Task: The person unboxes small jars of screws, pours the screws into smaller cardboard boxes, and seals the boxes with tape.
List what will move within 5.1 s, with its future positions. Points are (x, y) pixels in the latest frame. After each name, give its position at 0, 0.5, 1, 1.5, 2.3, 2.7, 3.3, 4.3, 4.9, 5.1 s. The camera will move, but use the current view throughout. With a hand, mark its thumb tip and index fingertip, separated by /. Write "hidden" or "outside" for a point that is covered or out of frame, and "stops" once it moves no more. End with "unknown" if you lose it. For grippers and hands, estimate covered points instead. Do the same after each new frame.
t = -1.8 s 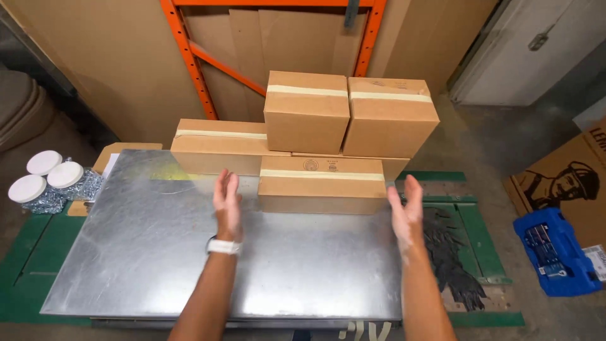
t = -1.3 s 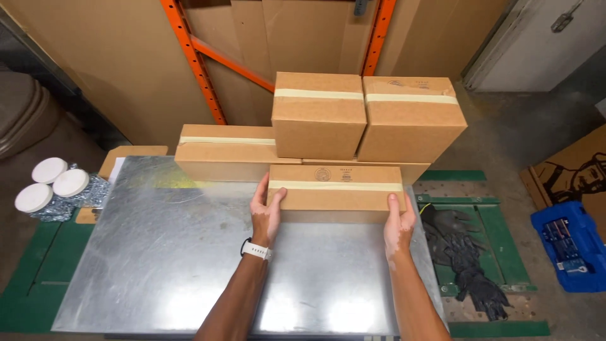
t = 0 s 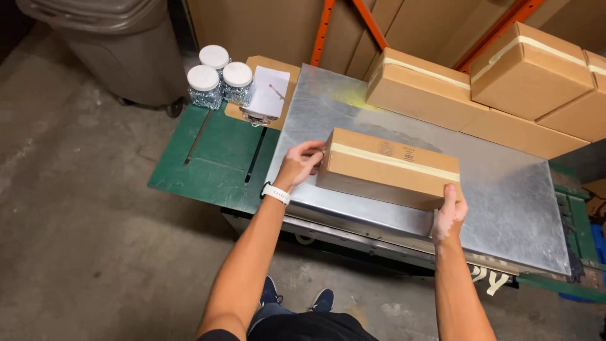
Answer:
long cardboard box: (388, 170) (388, 168) (392, 170) (387, 161) (372, 140) (370, 134) (368, 131) (370, 119) stops
long masking tape strip: (394, 163) (393, 162) (395, 161) (380, 147) (388, 133) (453, 183) (452, 318) (170, 213) (165, 201) (163, 201)
left hand: (322, 154)/(322, 146) (326, 152)/(326, 149) (327, 146)/(323, 148) (307, 113)/(304, 117) (358, 173)/(364, 172) (400, 198)/(407, 202) (361, 265)/(349, 266) (157, 193)/(159, 195) (175, 177)/(170, 173) (171, 178)/(153, 160)
right hand: (447, 181)/(442, 179) (452, 179)/(446, 179) (448, 179)/(442, 180) (404, 205)/(443, 168) (355, 202)/(404, 173) (350, 191)/(399, 164) (350, 188)/(401, 161) (370, 184)/(411, 167) stops

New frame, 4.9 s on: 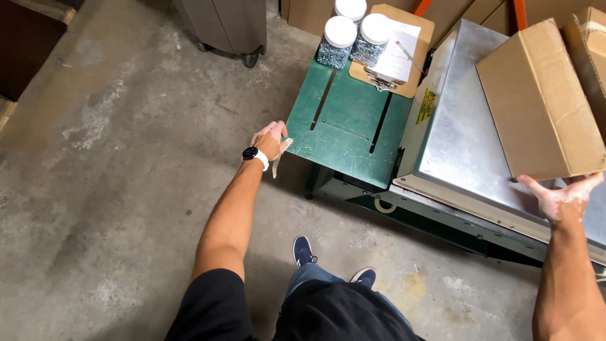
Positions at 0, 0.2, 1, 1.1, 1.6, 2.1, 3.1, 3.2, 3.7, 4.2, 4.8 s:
long cardboard box: (544, 102) (544, 100) (540, 107) (536, 117) (547, 165) (548, 168) (548, 167) (547, 167) (559, 170) (556, 165) (540, 173)
white-lidded jar of screws: hidden hidden hidden hidden (562, 152) (550, 168) (552, 163) (555, 161) (586, 154) (389, 67) (329, 76)
left hand: (287, 140)/(283, 136) (285, 142)/(268, 121) (387, 99)/(376, 96) (424, 97)/(410, 94) (498, 106)/(498, 94) (521, 112)/(501, 99) (587, 167)/(505, 134) (587, 172)/(509, 139) (589, 155)/(575, 116) (401, 69)/(383, 29) (345, 82)/(321, 54)
right hand: (520, 175)/(585, 162) (519, 174)/(585, 162) (534, 183)/(592, 154) (540, 191)/(589, 160) outside (567, 210)/(599, 157) (558, 203)/(586, 140) (557, 203)/(585, 140) (567, 206)/(601, 139) (567, 208)/(605, 143) (555, 214)/(590, 153)

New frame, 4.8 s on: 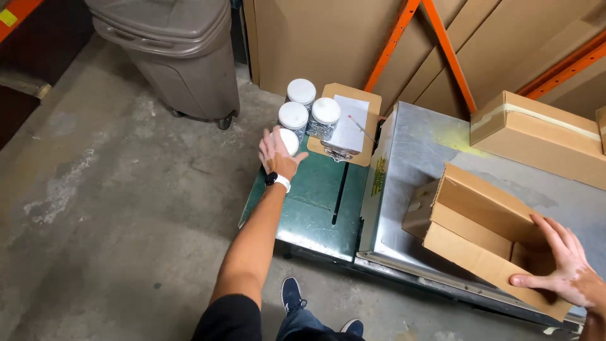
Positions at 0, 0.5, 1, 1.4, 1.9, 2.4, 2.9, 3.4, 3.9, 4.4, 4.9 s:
long cardboard box: (492, 237) (488, 237) (472, 205) (506, 224) (481, 218) (486, 218) (479, 223) (469, 228) (458, 205) (466, 181) (466, 175)
long masking tape strip: hidden hidden hidden (496, 228) (482, 199) (487, 199) (482, 203) (466, 204) (484, 197) (588, 283) (577, 340)
left hand: (303, 153)/(277, 130) (326, 160)/(286, 130) (423, 222)/(413, 170) (446, 203)/(423, 210) (411, 208)/(398, 208) (421, 202)/(414, 199) (414, 191)/(401, 183) (393, 172)/(391, 173) (417, 161)/(412, 161) (535, 271)/(521, 269) outside/(481, 338)
right hand: (513, 281)/(531, 217) (509, 278)/(531, 216) (511, 273)/(527, 251) (572, 241)/(569, 235) (554, 208)/(550, 215) (559, 210)/(557, 215) (555, 225)/(564, 206) (520, 274)/(568, 226) (479, 260)/(528, 227) (460, 229)/(522, 218) (452, 229)/(518, 213)

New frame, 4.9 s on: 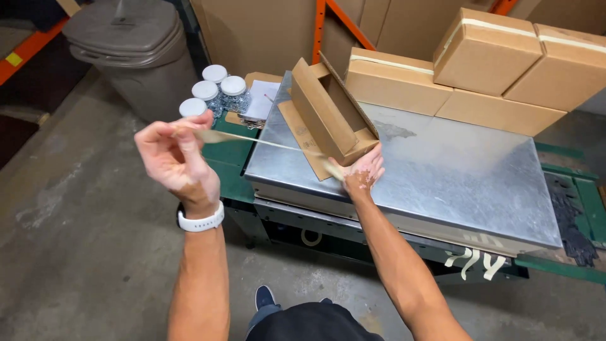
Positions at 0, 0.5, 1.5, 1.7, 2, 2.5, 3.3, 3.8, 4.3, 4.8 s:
long cardboard box: (329, 116) (329, 113) (340, 121) (341, 122) (342, 121) (339, 120) (334, 156) (348, 172) (311, 126) (320, 164)
long masking tape strip: (270, 144) (244, 220) (195, 194) (199, 194) (191, 200) stops
left hand: (184, 129)/(178, 129) (211, 194)/(208, 188) (195, 186)/(195, 186) (194, 184)/(194, 184) (191, 181)/(182, 172) (190, 181)/(169, 163) (276, 114)/(277, 113) (314, 153)/(287, 127) (248, 120)/(253, 116) (267, 152)/(259, 152)
right hand: (329, 165)/(379, 144) (335, 164)/(384, 143) (346, 163)/(390, 156) (347, 163)/(391, 156) (347, 164)/(391, 156) (342, 162)/(387, 156) (368, 198)/(391, 157) (383, 172)/(407, 166) (389, 171)/(377, 148) (375, 197)/(377, 207)

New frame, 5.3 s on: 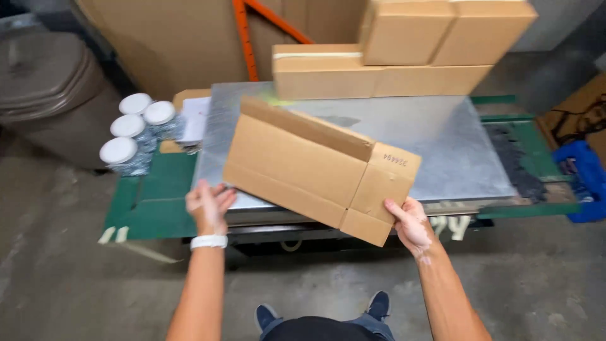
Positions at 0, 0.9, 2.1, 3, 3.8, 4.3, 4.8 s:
long cardboard box: (322, 170) (488, 160) (518, 155) stops
short cardboard box: (405, 31) (405, 31) (405, 31) (396, 82) (357, 163) (329, 156) (317, 149)
short masking tape strip: (401, 1) (401, 1) (401, 1) (398, 72) (356, 152) (328, 145) (311, 138)
left hand: (205, 180)/(206, 185) (339, 194)/(325, 190) (379, 53)/outside (378, 113)/(356, 41) (331, 192)/(307, 159) (291, 167)/(289, 162) (262, 144)/(265, 145)
right hand: (386, 199)/(383, 193) (504, 202)/(494, 204) (439, 74)/(436, 72) (428, 88)/(409, 95) (396, 141)/(384, 146) (371, 141)/(369, 146) (354, 142)/(362, 143)

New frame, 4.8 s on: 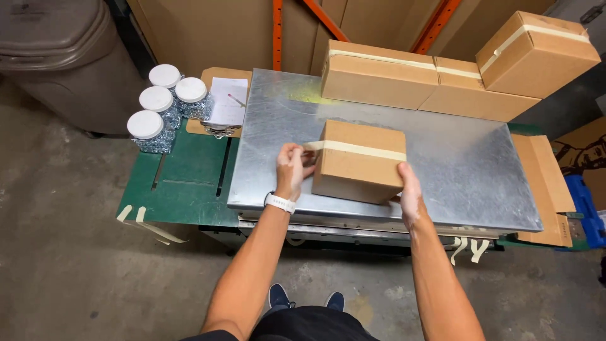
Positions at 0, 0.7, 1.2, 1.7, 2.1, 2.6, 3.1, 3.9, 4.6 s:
short cardboard box: (360, 161) (354, 162) (350, 161) (347, 145) stops
short masking tape strip: (358, 150) (348, 147) (350, 145) (378, 152) (400, 219) (393, 255) (336, 216) (343, 206) (338, 236)
left hand: (304, 147)/(305, 147) (298, 130)/(295, 130) (297, 118)/(298, 120) (341, 191)/(345, 192) (339, 233)/(339, 239) (330, 251)/(330, 259) (309, 237)/(309, 242) (286, 221)/(284, 225) (282, 216)/(280, 219)
right hand: (402, 161)/(402, 160) (360, 209)/(404, 145) (352, 204)/(400, 146) (335, 193)/(393, 145) (333, 190)/(390, 144) (332, 190)/(388, 145) (353, 187)/(347, 181) (367, 181)/(365, 184) (367, 177)/(368, 168)

